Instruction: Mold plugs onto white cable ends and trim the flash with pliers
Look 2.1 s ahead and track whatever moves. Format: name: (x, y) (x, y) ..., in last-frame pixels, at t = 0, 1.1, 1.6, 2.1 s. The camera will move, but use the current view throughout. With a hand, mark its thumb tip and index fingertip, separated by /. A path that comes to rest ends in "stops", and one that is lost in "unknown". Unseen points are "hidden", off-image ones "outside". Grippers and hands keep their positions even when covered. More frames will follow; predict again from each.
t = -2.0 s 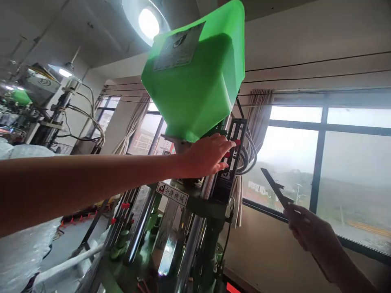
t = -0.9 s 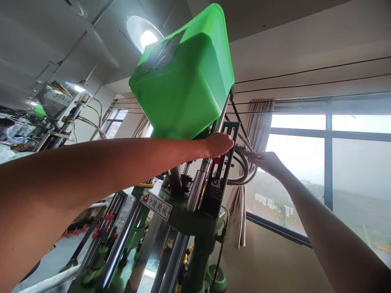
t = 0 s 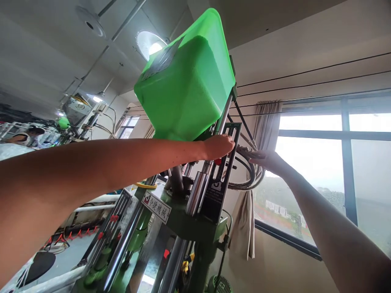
long metal jig bar with pins: (254, 156) (256, 157) (262, 144) (256, 150)
right hand: (249, 158)/(249, 156) (254, 159)/(254, 156) (259, 153)/(260, 151) (256, 156)/(257, 155)

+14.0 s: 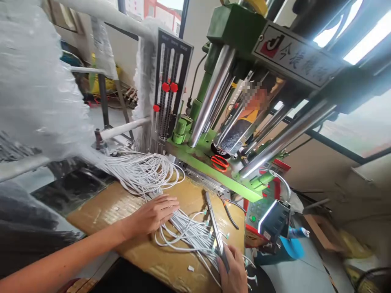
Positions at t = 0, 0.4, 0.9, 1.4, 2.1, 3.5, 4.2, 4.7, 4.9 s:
long metal jig bar with pins: (216, 230) (208, 202) stops
bunch of four white cables with connector ends: (191, 230) (193, 218) stops
left hand: (171, 213)/(182, 209) (178, 210)/(184, 213) unknown
right hand: (221, 256)/(221, 244) (221, 223)/(217, 217) (219, 225)/(216, 216) (218, 223)/(216, 215) (217, 221)/(215, 215) (217, 222)/(217, 216) (212, 224)/(217, 214) stops

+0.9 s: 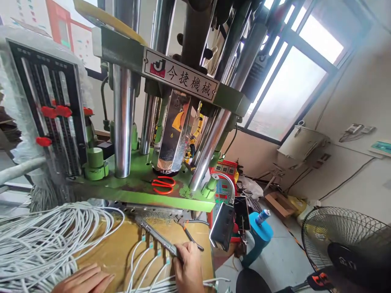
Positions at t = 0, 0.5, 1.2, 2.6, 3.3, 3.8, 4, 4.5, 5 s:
right hand: (180, 260)/(173, 250) (178, 257)/(173, 248) (174, 256)/(173, 250) (177, 257)/(177, 249) (169, 264)/(175, 246) stops

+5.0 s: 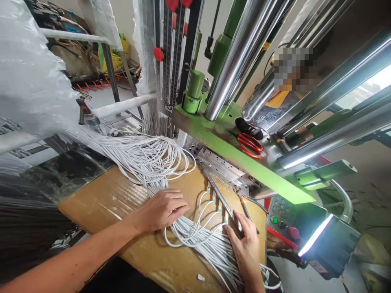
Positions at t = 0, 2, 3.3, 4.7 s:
long metal jig bar with pins: hidden (229, 155) (240, 267) (247, 198)
white plastic molding runner: hidden (223, 156) (207, 272) hidden
left hand: (186, 206)/(180, 214) (211, 139)/(210, 140) (186, 232)/(177, 247) (230, 183)/(226, 186)
right hand: (228, 226)/(234, 213) (240, 165)/(242, 162) (225, 278)/outside outside/(274, 284)

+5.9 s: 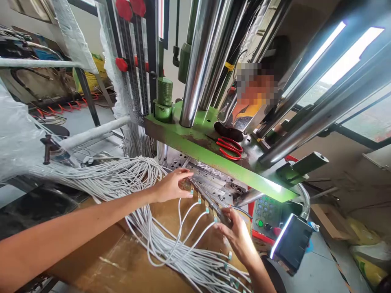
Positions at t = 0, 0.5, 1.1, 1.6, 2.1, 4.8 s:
long metal jig bar with pins: (208, 199) (206, 183) (205, 169) hidden hidden hidden
bunch of four white cables with connector ends: (191, 224) (194, 204) (196, 189) (196, 187) (198, 188) (177, 203)

